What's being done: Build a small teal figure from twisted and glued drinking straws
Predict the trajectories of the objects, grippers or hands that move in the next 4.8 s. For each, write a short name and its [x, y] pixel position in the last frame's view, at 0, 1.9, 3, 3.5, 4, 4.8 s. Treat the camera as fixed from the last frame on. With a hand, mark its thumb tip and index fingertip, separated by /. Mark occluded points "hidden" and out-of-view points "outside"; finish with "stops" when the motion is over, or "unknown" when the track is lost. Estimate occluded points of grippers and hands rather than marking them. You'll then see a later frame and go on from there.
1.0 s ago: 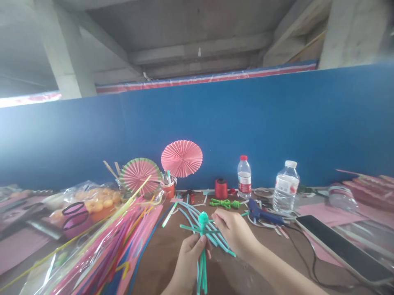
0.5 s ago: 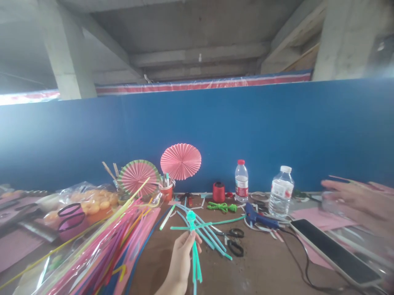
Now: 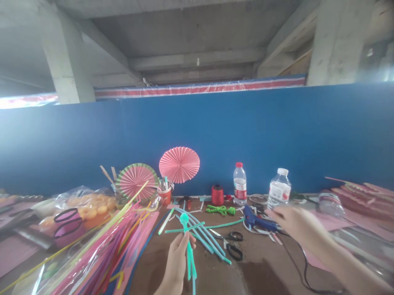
teal straw figure: [187, 234] [188, 233] [197, 239] stops
blue hot glue gun: [257, 220] [253, 210] [231, 242] [231, 245] stops
left hand: [190, 233]/[194, 244] [192, 232]/[194, 232] [199, 239]/[197, 241] stops

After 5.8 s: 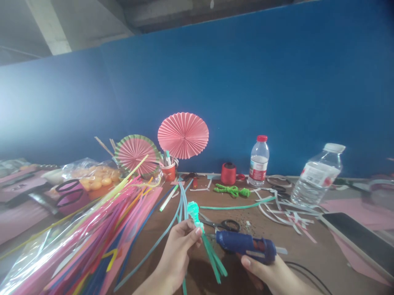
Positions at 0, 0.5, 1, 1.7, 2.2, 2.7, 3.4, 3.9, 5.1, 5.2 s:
teal straw figure: [200, 229] [201, 229] [202, 230] [198, 224] [188, 215] [183, 213] [184, 231] [200, 241] [180, 215] [182, 216]
blue hot glue gun: [244, 245] [244, 245] [243, 245] [252, 251] [257, 224] [253, 231] [259, 229] stops
single teal straw: [239, 207] [239, 207] [239, 207] [239, 207] [239, 207] [239, 207] [239, 207] [239, 207] [202, 159] [249, 153]
left hand: [201, 229]/[199, 232] [200, 227]/[201, 229] [201, 227]/[202, 226] [196, 223]/[196, 223] [187, 216]/[189, 214] [181, 216]/[180, 212] unknown
right hand: [242, 256]/[251, 275] [242, 256]/[251, 274] [242, 255]/[247, 272] [246, 265]/[240, 254] [275, 226]/[258, 218] [266, 223]/[248, 218] [209, 230]/[204, 235] [218, 223]/[216, 230] [214, 163]/[209, 163] [220, 162]/[211, 161]

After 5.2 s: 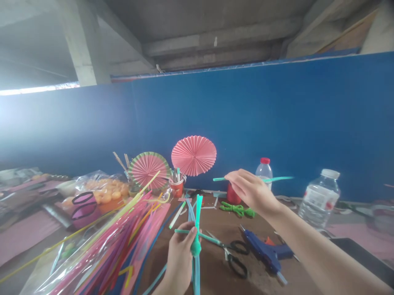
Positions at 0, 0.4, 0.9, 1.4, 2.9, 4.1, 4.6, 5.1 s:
teal straw figure: [196, 233] [205, 236] [214, 242] [215, 243] [215, 248] [211, 245] stops
blue hot glue gun: [263, 250] [263, 250] [263, 250] [263, 250] [263, 250] [264, 246] [265, 214] [266, 212]
single teal straw: [262, 179] [236, 229] [281, 250] [279, 251] [279, 250] [264, 255] [270, 257] [271, 260]
left hand: [197, 227]/[194, 224] [205, 233]/[201, 228] [216, 242]/[209, 239] [218, 243]/[209, 239] [222, 249]/[212, 246] [216, 244]/[209, 244] stops
right hand: [233, 183]/[225, 181] [239, 226]/[234, 233] [225, 241]/[225, 251] [224, 240]/[229, 252] [225, 247]/[225, 260] [286, 250]/[268, 245] [269, 225]/[267, 228] [274, 234]/[263, 219]

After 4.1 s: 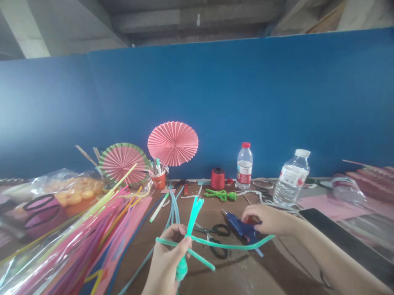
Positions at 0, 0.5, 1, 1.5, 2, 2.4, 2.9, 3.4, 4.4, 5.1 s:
teal straw figure: [188, 237] [188, 235] [189, 235] [188, 235] [195, 241] [196, 239] [198, 241] [198, 244] [213, 264] [202, 272]
blue hot glue gun: [243, 228] [244, 198] [244, 195] [244, 201] [244, 207] stops
single teal straw: [233, 247] [235, 245] [234, 247] [234, 245] [257, 254] [256, 252] [256, 253] [257, 254] [215, 253] [268, 229]
left hand: [193, 235]/[186, 236] [193, 235]/[186, 237] [194, 236]/[187, 237] [193, 235]/[186, 236] [199, 240]/[190, 240] [200, 240]/[192, 237] [202, 243]/[195, 239] [201, 242]/[196, 243] [210, 268]/[209, 265] [208, 271]/[209, 269]
right hand: [262, 228]/[247, 226] [248, 207]/[246, 210] [252, 216]/[242, 202] unknown

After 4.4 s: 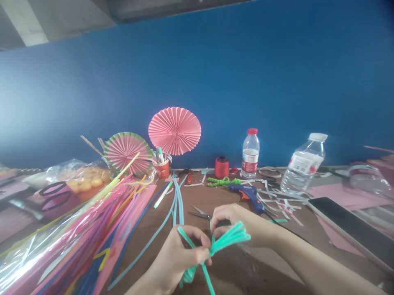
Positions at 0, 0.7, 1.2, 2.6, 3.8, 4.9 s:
teal straw figure: [212, 248] [201, 255] [196, 228] stops
single teal straw: [215, 238] [272, 216] [256, 212] [259, 216] [267, 219] [260, 217]
left hand: [209, 252]/[209, 249] [208, 254]/[209, 253] [198, 226]/[193, 226] [195, 227]/[189, 226] [195, 231]/[190, 228] [196, 229]/[193, 225]
right hand: [216, 234]/[215, 238] [213, 245]/[223, 256] [217, 241]/[213, 250] [218, 239]/[223, 256] [221, 239]/[224, 253] [220, 233]/[220, 247]

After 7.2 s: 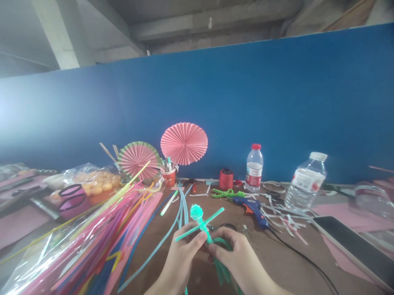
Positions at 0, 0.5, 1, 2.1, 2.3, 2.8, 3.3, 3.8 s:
teal straw figure: [205, 229] [203, 230] [199, 226] [200, 226] [196, 223] [205, 224] [216, 250] outside
single teal straw: [224, 242] [214, 236] [212, 233] [211, 241] [212, 236] [209, 236] [224, 221] [229, 270]
left hand: [207, 232]/[206, 235] [205, 229]/[206, 231] [199, 225]/[202, 230] [201, 229]/[199, 226] [198, 225]/[193, 226] [201, 232]/[202, 226] [205, 252]/[210, 247] [219, 292]/[225, 287]
right hand: [210, 244]/[210, 246] [216, 236]/[215, 236] [218, 239]/[213, 233] [217, 246]/[211, 242] [222, 246]/[215, 244] [231, 243]/[223, 248] [227, 247]/[223, 251] [229, 251]/[225, 259]

